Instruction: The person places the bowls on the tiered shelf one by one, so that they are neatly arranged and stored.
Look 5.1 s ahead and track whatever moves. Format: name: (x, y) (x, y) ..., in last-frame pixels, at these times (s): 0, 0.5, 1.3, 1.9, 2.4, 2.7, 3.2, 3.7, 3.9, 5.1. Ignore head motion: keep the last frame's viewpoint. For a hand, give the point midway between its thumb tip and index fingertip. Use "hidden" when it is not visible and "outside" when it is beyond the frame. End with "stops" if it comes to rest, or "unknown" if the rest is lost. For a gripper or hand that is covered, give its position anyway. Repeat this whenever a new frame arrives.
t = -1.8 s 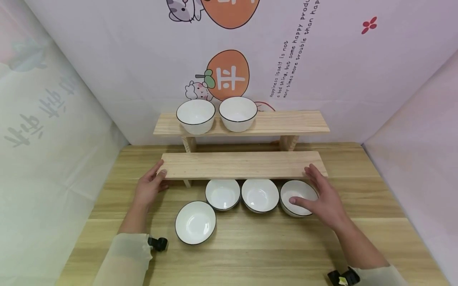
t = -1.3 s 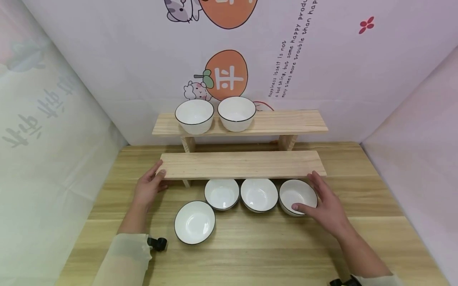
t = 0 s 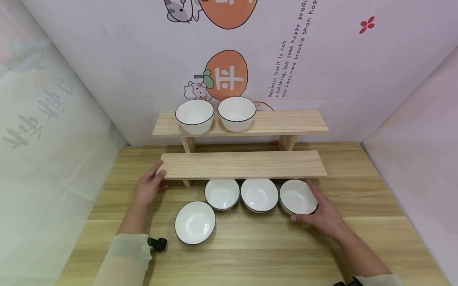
white bowl with black rim: (298, 198) (300, 199) (304, 195) (303, 186) (303, 176) (302, 169) (300, 156) (294, 142) (293, 137) (283, 118)
right hand: (305, 197) (307, 198) (311, 193) (310, 185) (310, 175) (310, 167) (307, 152) (301, 138) (301, 132) (290, 112)

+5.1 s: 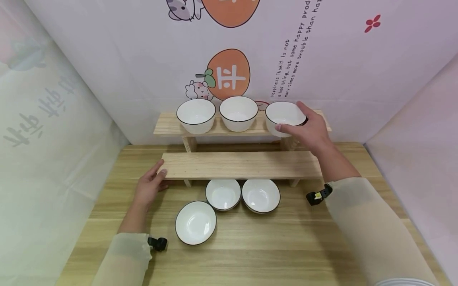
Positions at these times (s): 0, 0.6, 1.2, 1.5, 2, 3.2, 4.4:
right hand: (293, 112) (290, 107) (291, 106) (294, 108) (303, 116) (312, 145) (315, 158)

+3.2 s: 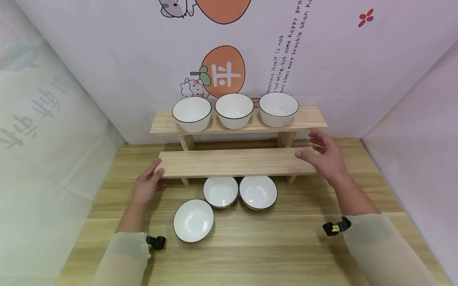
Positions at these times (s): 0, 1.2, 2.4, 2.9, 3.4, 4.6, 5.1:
white bowl with black rim: (194, 220) (194, 220) (194, 220) (194, 220) (194, 220) (193, 221) (190, 212)
left hand: (165, 163) (166, 162) (165, 175) (172, 190) (191, 212) (195, 221) (193, 213)
right hand: (308, 141) (312, 154) (312, 154) unknown

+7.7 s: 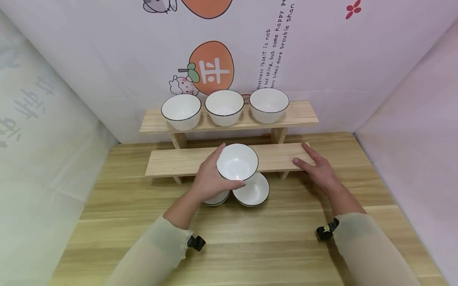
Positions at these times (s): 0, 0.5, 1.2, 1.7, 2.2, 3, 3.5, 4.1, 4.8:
white bowl with black rim: (238, 164) (253, 158) (268, 150) stops
left hand: (240, 162) (254, 155) (268, 147) (272, 146) (272, 146) (264, 149) (258, 151) (249, 155) (239, 164)

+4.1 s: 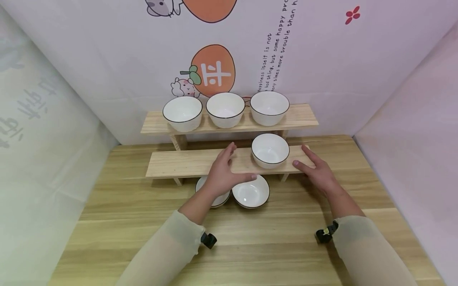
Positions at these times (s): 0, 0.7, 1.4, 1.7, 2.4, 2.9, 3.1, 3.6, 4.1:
left hand: (249, 157) (239, 166) (228, 175) (223, 179) (209, 191) (210, 194) (211, 194) (218, 191) (218, 192)

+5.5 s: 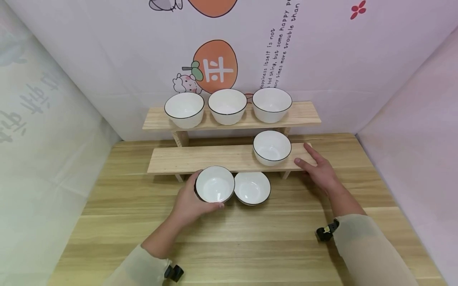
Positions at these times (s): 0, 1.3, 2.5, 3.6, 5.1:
white bowl with black rim: (215, 185) (224, 161) (231, 147) stops
left hand: (219, 188) (228, 161) (234, 147) (227, 154) (242, 188)

